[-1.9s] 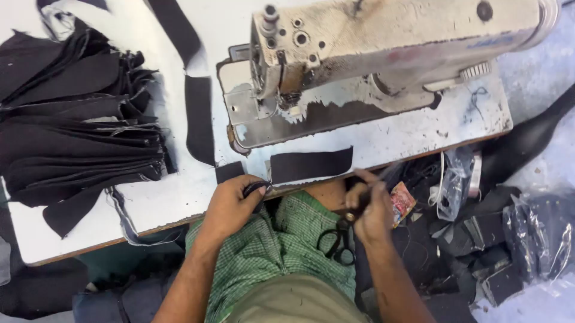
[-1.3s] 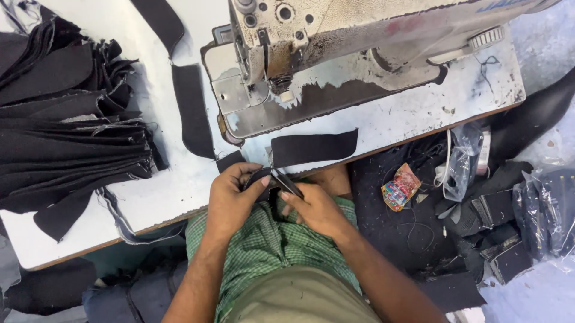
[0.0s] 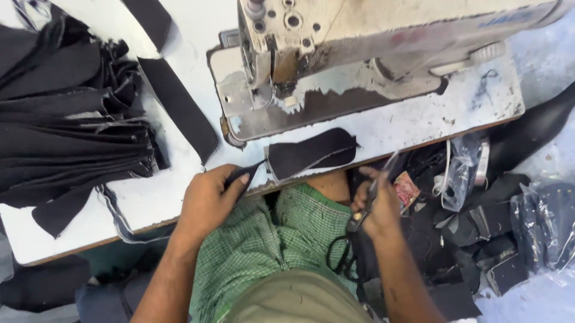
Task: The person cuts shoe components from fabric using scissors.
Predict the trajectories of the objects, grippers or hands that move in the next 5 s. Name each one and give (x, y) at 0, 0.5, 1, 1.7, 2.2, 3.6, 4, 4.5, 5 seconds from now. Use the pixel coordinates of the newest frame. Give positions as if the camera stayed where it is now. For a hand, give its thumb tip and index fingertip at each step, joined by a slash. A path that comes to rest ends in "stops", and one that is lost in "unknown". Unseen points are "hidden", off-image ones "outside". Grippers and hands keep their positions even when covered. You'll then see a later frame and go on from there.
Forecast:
black-handled scissors: (361, 214) (300, 191) (288, 182) (361, 217) hidden hidden (285, 188) hidden hidden
black fabric piece: (232, 179) (242, 186) (242, 190) (311, 214) (306, 149) hidden hidden hidden hidden
black fabric piece: (179, 108) (179, 108) (179, 108) (250, 203) (243, 191) (311, 151) (311, 151) (311, 151) hidden
black fabric piece: (148, 18) (148, 18) (148, 18) (202, 131) (185, 112) (235, 194) (236, 198) (329, 214) (311, 150)
black fabric piece: hidden hidden hidden (166, 40) (197, 112) (197, 112) (197, 112) (244, 198) (241, 198)
black fabric piece: hidden hidden hidden hidden hidden (182, 17) (182, 17) (218, 122) (212, 106)
black fabric piece: hidden hidden hidden hidden hidden hidden hidden (212, 35) (197, 18)
left hand: (245, 178)/(241, 179) (252, 183)/(251, 187) (248, 188)/(248, 189) (260, 231)/(244, 217) (256, 192)/(256, 184) (248, 203)/(247, 194) (248, 209)/(248, 199) (249, 221)/(251, 199) (252, 203)/(251, 195)
right hand: (382, 174)/(362, 173) (298, 199)/(297, 206) (282, 189)/(286, 190) (338, 219)/(345, 220) (351, 177)/(339, 180) (354, 171)/(348, 178) (283, 196)/(290, 199) (350, 228)/(359, 227) (361, 163)/(353, 167)

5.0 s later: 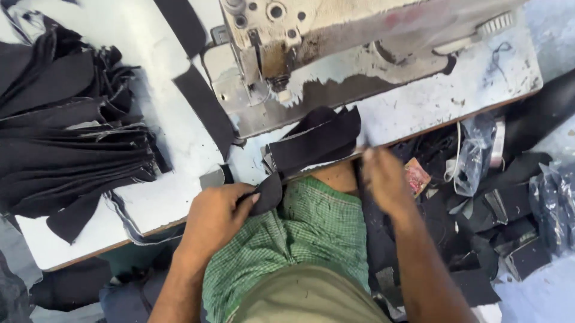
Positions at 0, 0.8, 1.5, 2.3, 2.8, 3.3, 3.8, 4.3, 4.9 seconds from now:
black-handled scissors: hidden (297, 183) (288, 179) (283, 177) (300, 204) (386, 121) (300, 187) (315, 201) (392, 136)
black fabric piece: (244, 194) (243, 189) (243, 191) (243, 187) (276, 205) (316, 138) (314, 141) (314, 141) hidden
black fabric piece: (207, 109) (207, 109) (207, 109) (207, 109) (210, 102) (246, 192) (241, 197) (278, 209) (313, 144)
black fabric piece: (182, 23) (182, 23) (182, 23) (182, 23) (175, 4) (174, 115) (180, 114) (181, 109) (245, 185)
black fabric piece: hidden hidden hidden hidden hidden outside (130, 11) (126, 22) (188, 103)
left hand: (255, 199)/(253, 191) (251, 197)/(249, 188) (252, 199)/(249, 191) (239, 199)/(246, 190) (260, 223)/(264, 211) (250, 196)/(249, 188) (252, 201)/(255, 191) (269, 216)/(267, 212) (250, 184)/(249, 179)
right hand: (366, 153)/(358, 158) (292, 192)/(297, 197) (281, 183)/(290, 190) (275, 181)/(287, 190) (285, 218)/(295, 211) (370, 124)/(377, 128) (294, 198)/(297, 202) (298, 213)/(308, 209) (388, 125)/(380, 126)

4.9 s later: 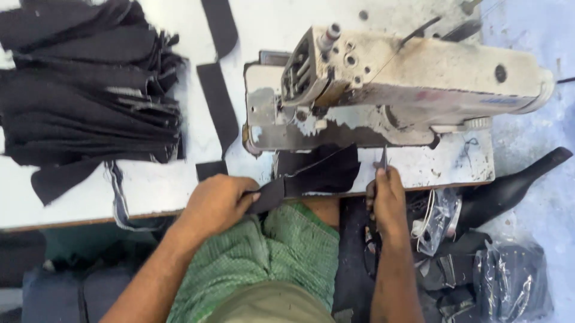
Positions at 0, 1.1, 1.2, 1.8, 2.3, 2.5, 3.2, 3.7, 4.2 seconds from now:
black-handled scissors: (381, 179) (381, 225) (393, 204) (338, 238) (297, 205) (292, 199) (368, 249) (377, 194) (296, 191)
black fabric piece: (252, 196) (311, 217) (326, 188) (322, 166) (322, 166) (322, 166) (322, 166) hidden hidden
black fabric piece: (218, 108) (246, 209) (249, 202) (256, 194) (256, 194) (255, 195) (313, 234) (324, 167) (324, 167)
black fabric piece: (220, 25) (230, 148) (230, 151) (228, 103) (228, 103) (228, 103) (241, 206) (260, 198) (260, 201)
black fabric piece: hidden hidden hidden (210, 29) (210, 29) (210, 29) (217, 143) (224, 129) (224, 129)
black fabric piece: hidden hidden hidden hidden hidden hidden (219, 57) (222, 130) (222, 130)
left hand: (256, 196)/(255, 191) (257, 233)/(257, 215) (247, 216)/(249, 208) (264, 199)/(264, 196) (263, 199)/(264, 192) (262, 200)/(264, 193) (243, 222)/(239, 203) (259, 202)/(260, 195) (259, 208)/(260, 200)
right hand: (380, 169)/(372, 169) (357, 222)/(364, 232) (378, 185)/(384, 199) (362, 206)/(336, 202) (291, 212)/(292, 218) (285, 202)/(292, 211) (346, 244)/(357, 246) (377, 180)/(366, 181) (288, 196)/(291, 204)

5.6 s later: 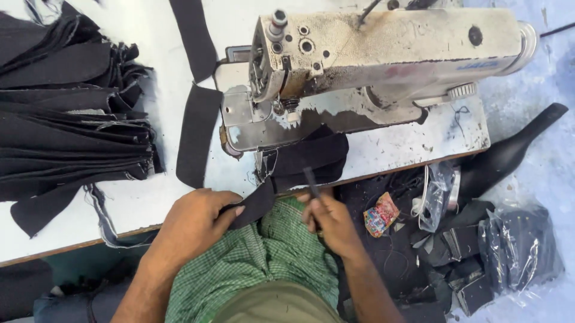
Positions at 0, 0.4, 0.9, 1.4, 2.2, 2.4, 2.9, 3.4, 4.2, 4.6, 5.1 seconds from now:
black-handled scissors: (315, 196) (290, 197) (298, 202) (391, 166) (277, 188) (292, 205) (409, 185) (320, 193) (303, 225) (399, 169) (301, 202)
black fabric piece: (247, 206) (247, 207) (253, 217) (333, 166) (310, 157) (310, 157) (310, 157) hidden hidden hidden hidden
black fabric piece: (198, 136) (198, 136) (198, 136) (234, 200) (234, 193) (232, 208) (334, 198) (311, 154) (311, 154) hidden hidden
black fabric piece: (194, 38) (194, 38) (194, 38) (197, 124) (190, 125) (190, 125) (232, 213) (239, 187) (278, 218) (334, 154) (307, 149)
black fabric piece: hidden hidden hidden (198, 32) (184, 28) (184, 28) (177, 106) (185, 108) (208, 111) (253, 208) (250, 203)
black fabric piece: hidden hidden hidden hidden hidden hidden (144, 18) (148, 21) (155, 19) (192, 129) (191, 131)
left hand: (239, 211)/(240, 202) (240, 213)/(240, 207) (241, 225)/(243, 219) (243, 219)/(234, 217) (239, 201)/(235, 201) (238, 219)/(235, 219) (243, 229)/(239, 225) (246, 190)/(243, 184) (269, 235)/(267, 222) (242, 215)/(242, 211) (242, 214)/(246, 199)
right hand: (321, 197)/(304, 198) (286, 206)/(288, 210) (292, 205)/(290, 210) (373, 156)/(379, 166) (273, 192)/(278, 202) (283, 210)/(284, 210) (389, 179)/(398, 183) (319, 201)/(314, 205) (281, 232)/(293, 231) (386, 143)/(395, 153) (302, 207)/(296, 210)

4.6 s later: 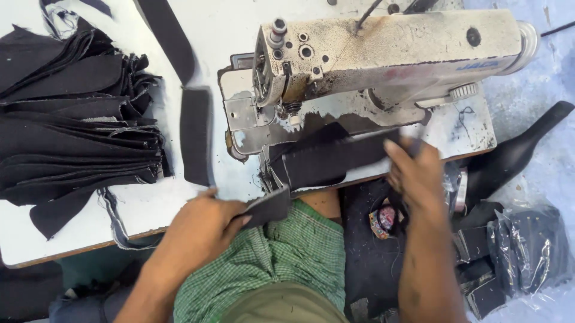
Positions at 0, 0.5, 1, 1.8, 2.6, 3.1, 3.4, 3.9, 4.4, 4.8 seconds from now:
black-handled scissors: (402, 170) (305, 205) (301, 199) (362, 172) (295, 196) (356, 227) (389, 154) (313, 195) (293, 192) (290, 189)
black fabric piece: (337, 157) (310, 153) (310, 153) hidden hidden hidden hidden hidden hidden hidden
black fabric piece: (256, 212) (254, 207) (255, 210) (312, 154) (312, 154) (312, 154) hidden hidden hidden hidden
black fabric piece: (196, 136) (195, 138) (195, 138) (239, 190) (244, 193) (299, 225) (316, 156) (307, 154) stops
black fabric piece: (169, 38) (173, 37) (173, 37) (173, 37) (173, 37) (233, 191) (240, 193) (246, 193) stops
black fabric piece: hidden hidden hidden (177, 31) (177, 31) (213, 127) (198, 109) (216, 109) stops
black fabric piece: hidden hidden hidden hidden hidden (186, 41) (183, 20) (201, 22) stops
left hand: (246, 219)/(245, 215) (245, 218)/(250, 204) (241, 221)/(243, 215) (251, 197)/(250, 193) (252, 203)/(252, 198) (267, 241)/(251, 231) (250, 197)/(246, 194) (251, 200)/(250, 191) (252, 201)/(253, 194) (254, 201)/(254, 195)
right hand: (388, 145)/(398, 154) (306, 211)/(301, 213) (293, 205)/(294, 212) (359, 164)/(355, 166) (290, 202)/(289, 209) (329, 228)/(334, 230) (376, 139)/(374, 146) (316, 204)/(302, 201) (291, 201)/(295, 206) (287, 197)/(296, 202)

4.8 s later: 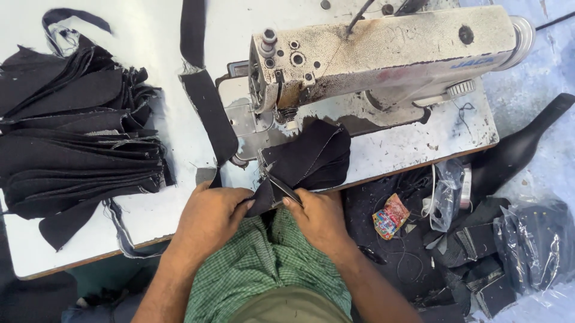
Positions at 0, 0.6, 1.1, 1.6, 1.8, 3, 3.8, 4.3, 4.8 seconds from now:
black-handled scissors: (287, 191) (300, 220) (383, 136) (297, 201) (288, 194) (306, 199) (329, 231) (377, 150) (299, 187)
black fabric piece: (244, 198) (275, 220) (320, 152) (307, 153) (307, 153) hidden hidden hidden hidden
black fabric piece: (210, 115) (212, 117) (248, 201) (248, 203) (248, 203) (308, 151) (308, 151) hidden hidden
black fabric piece: (192, 32) (187, 37) (205, 123) (206, 130) (206, 130) (252, 207) (285, 233) (314, 150) (314, 150)
black fabric piece: hidden hidden (191, 33) (193, 39) (193, 39) (193, 39) (213, 145) (255, 203) (257, 204)
black fabric piece: hidden hidden hidden hidden hidden (168, 51) (169, 57) (202, 145) (202, 145)
black fabric piece: hidden hidden hidden hidden hidden outside (130, 1) (182, 48) (182, 48)
left hand: (250, 204)/(251, 198) (260, 229)/(264, 224) (251, 206)/(247, 202) (255, 209)/(253, 203) (252, 209)/(249, 204) (245, 216)/(248, 205) (265, 248)/(261, 239) (232, 211)/(232, 202) (231, 219)/(234, 207)
right hand: (285, 199)/(295, 204) (285, 227)/(292, 226) (364, 139)/(369, 145) (294, 209)/(297, 216) (285, 200)/(293, 208) (307, 207)/(306, 213) (312, 236)/(321, 239) (374, 148)/(364, 147) (292, 194)/(296, 206)

